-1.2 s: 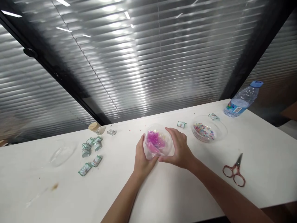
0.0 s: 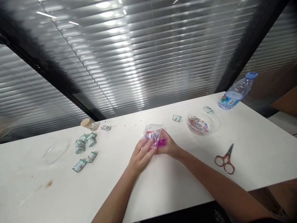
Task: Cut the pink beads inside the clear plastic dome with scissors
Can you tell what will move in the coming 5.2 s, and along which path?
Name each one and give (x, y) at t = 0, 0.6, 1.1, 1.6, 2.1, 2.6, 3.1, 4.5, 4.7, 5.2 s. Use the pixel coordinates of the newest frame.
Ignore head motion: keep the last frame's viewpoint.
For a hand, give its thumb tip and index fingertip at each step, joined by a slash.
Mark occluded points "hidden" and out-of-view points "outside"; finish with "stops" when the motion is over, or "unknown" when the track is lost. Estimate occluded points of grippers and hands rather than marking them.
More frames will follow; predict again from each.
clear round plastic bowl: (150, 138) (142, 132) (161, 136) stops
small zip bag of magenta beads: (161, 142) (168, 134) (177, 130) (131, 134) (121, 132) (121, 119) (154, 115) (157, 118) (158, 124) (157, 127)
bunch of red, blue and pink bead bags: (153, 136) (159, 129) (167, 120) (118, 138) (103, 141) (114, 136) (114, 140) (109, 141) stops
left hand: (150, 151)/(156, 147) (148, 144)/(130, 134) (166, 153)/(142, 127) (118, 147)/(124, 130) (99, 137)/(100, 133) (117, 139)/(110, 130) (121, 143)/(107, 131) (153, 123)/(152, 128) (158, 125)/(157, 131) (160, 128)/(157, 132)
right hand: (154, 156)/(155, 136) (158, 139)/(166, 126) (167, 136)/(177, 118) (120, 149)/(128, 126) (124, 124)/(127, 129) (122, 112)/(126, 112) (152, 122)/(153, 112) (160, 121)/(161, 116) (155, 122)/(160, 125) (155, 126)/(159, 127)

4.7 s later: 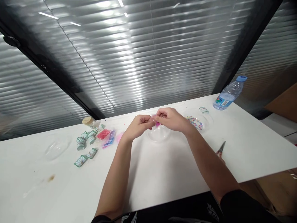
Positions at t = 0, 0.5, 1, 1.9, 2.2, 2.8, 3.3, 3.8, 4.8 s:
left hand: (155, 123)/(155, 128) (157, 125)/(154, 129) (153, 128)/(149, 131) (161, 129)/(158, 119) (161, 129)/(157, 121) (159, 132)/(157, 122) (153, 130)/(155, 123) (151, 129)/(154, 124) (153, 129)/(156, 121)
right hand: (152, 120)/(158, 122) (153, 122)/(156, 124) (153, 126)/(153, 132) (161, 122)/(165, 124) (159, 123)/(158, 122) (161, 125)/(161, 123) (162, 126)/(162, 125) (162, 126)/(163, 127) (160, 126)/(159, 123)

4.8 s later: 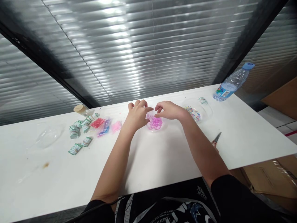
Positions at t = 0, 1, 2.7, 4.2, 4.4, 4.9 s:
small zip bag of magenta beads: (151, 115) (151, 116) hidden (130, 118) stops
left hand: (149, 119)/(153, 111) (150, 119)/(157, 106) (132, 111)/(125, 115) (132, 112)/(127, 108) stops
right hand: (156, 116)/(156, 112) (154, 121)/(152, 114) (189, 115)/(188, 105) (187, 106)/(188, 107) (188, 105)/(189, 107) (189, 105)/(190, 107)

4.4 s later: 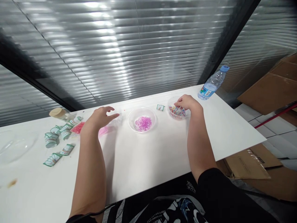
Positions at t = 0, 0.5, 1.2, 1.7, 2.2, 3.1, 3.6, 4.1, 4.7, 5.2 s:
right hand: (176, 106)/(177, 107) (177, 105)/(178, 107) (176, 104)/(179, 108) (176, 108)/(179, 109) (178, 116)/(177, 114) (178, 111)/(179, 109) (176, 111)/(179, 107) (175, 111)/(179, 103) (174, 107)/(174, 109) (173, 113)/(171, 108)

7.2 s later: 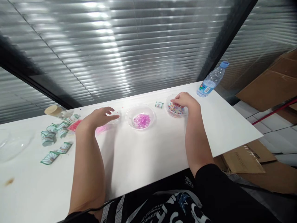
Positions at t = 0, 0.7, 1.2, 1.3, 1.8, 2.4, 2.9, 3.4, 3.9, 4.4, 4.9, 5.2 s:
right hand: (172, 102)/(174, 105) (173, 102)/(176, 106) (172, 103)/(177, 105) (172, 104)/(177, 105) (172, 103)/(177, 105) (172, 102)/(177, 105) (172, 98)/(176, 106) (175, 103)/(175, 105) (176, 105)/(174, 105) stops

